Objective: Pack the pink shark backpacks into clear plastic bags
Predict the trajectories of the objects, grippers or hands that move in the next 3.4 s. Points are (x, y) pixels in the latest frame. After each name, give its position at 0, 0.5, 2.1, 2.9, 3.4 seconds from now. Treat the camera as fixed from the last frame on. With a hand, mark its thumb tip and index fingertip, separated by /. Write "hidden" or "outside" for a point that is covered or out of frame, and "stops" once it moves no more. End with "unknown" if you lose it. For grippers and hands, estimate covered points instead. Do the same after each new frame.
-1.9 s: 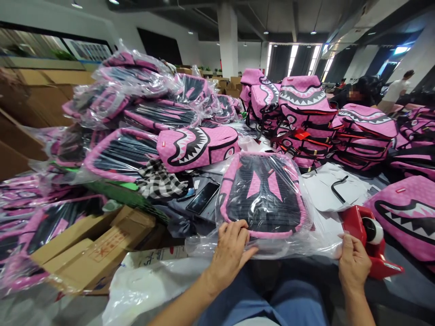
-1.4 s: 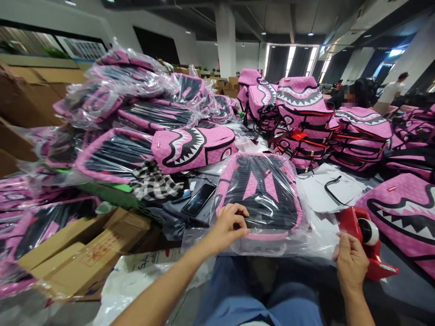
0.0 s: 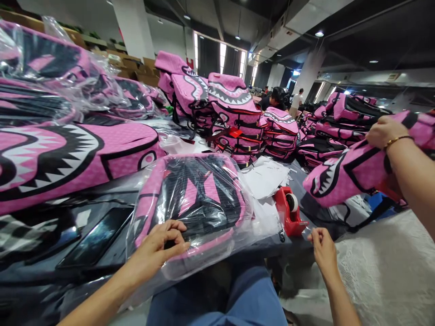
strip of clear tape: (308, 233) (255, 230) hidden (307, 232) (197, 237)
left hand: (191, 242)/(178, 253) (190, 241)/(182, 249) (161, 246)/(153, 258) (159, 249)/(151, 261) (161, 247)/(150, 256)
right hand: (309, 225)/(311, 231) (254, 240)/(266, 241) (309, 224)/(311, 225) (306, 227)/(311, 237) (191, 249)/(208, 247)

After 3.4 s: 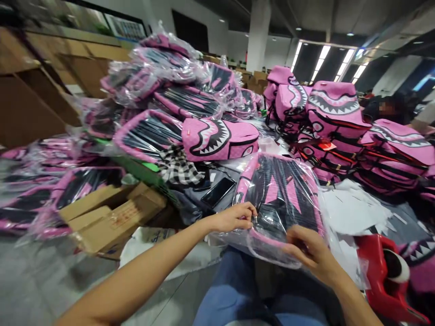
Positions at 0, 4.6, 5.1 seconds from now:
pink shark backpack: (220, 139) (277, 207) (256, 181)
left hand: (253, 226)/(245, 227) (243, 158)/(239, 158) (232, 153)/(232, 159)
right hand: (282, 247)/(292, 254) (264, 175)/(258, 172) (235, 164)/(241, 167)

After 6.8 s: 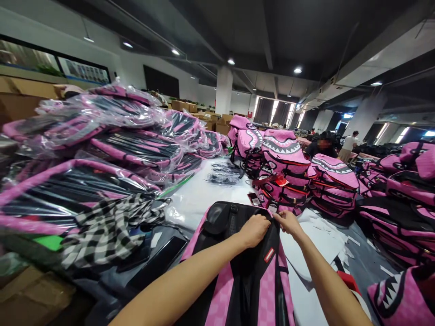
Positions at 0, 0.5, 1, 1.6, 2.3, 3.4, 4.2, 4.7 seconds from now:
pink shark backpack: (239, 267) (240, 272) (244, 283) (235, 266) (239, 292) (239, 266) (231, 290) (232, 289)
left hand: (266, 228)/(269, 231) (278, 236)/(280, 236) (276, 238)/(281, 242) (228, 239)/(221, 234) (235, 243)/(234, 232) (250, 239)/(248, 223) (251, 301)/(253, 284) (238, 283)/(244, 263)
right hand: (275, 212)/(280, 216) (290, 232)/(297, 230) (289, 221)/(291, 215) (249, 219)/(249, 206) (258, 241)/(254, 234) (256, 215)/(258, 213) (242, 264)/(241, 250) (234, 287)/(226, 281)

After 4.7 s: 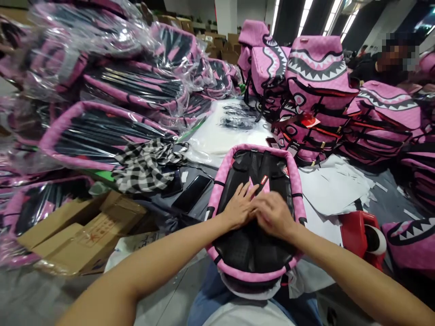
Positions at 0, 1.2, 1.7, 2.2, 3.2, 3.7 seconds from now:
pink shark backpack: (254, 213) (259, 192) (256, 176) (252, 177) (257, 223) (257, 223)
clear plastic bag: hidden hidden (229, 141) (233, 136) (226, 166) (234, 188)
left hand: (259, 210)/(263, 197) (271, 187)/(264, 165) (261, 181)/(265, 166) (263, 181)/(265, 166) (235, 201)/(230, 193) (222, 213)/(223, 227)
right hand: (256, 213)/(249, 208) (268, 161)/(262, 157) (247, 139)/(249, 140) (259, 118)/(258, 122) (278, 194)/(276, 200) (229, 220)/(236, 220)

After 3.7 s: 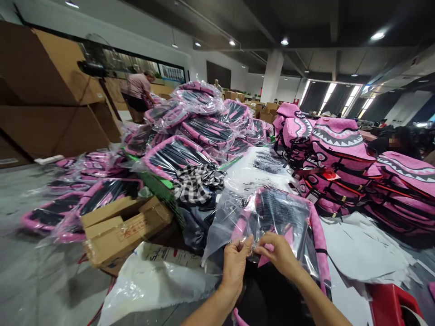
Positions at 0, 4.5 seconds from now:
clear plastic bag: (262, 217) (262, 238)
right hand: (254, 244)/(258, 249) (296, 320)/(307, 305)

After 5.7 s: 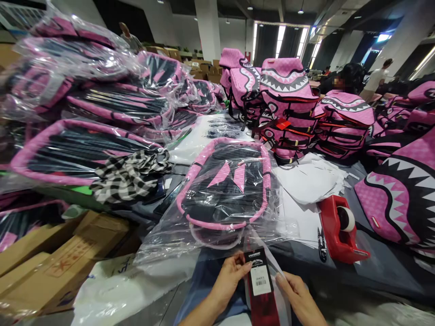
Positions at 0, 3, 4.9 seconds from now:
pink shark backpack: (226, 186) (239, 183) (240, 193)
clear plastic bag: (221, 201) (240, 205) (254, 213)
left hand: (254, 262)/(248, 261) (263, 246)/(275, 239) (184, 258)/(184, 271)
right hand: (277, 273)/(270, 286) (309, 261)/(311, 263) unknown

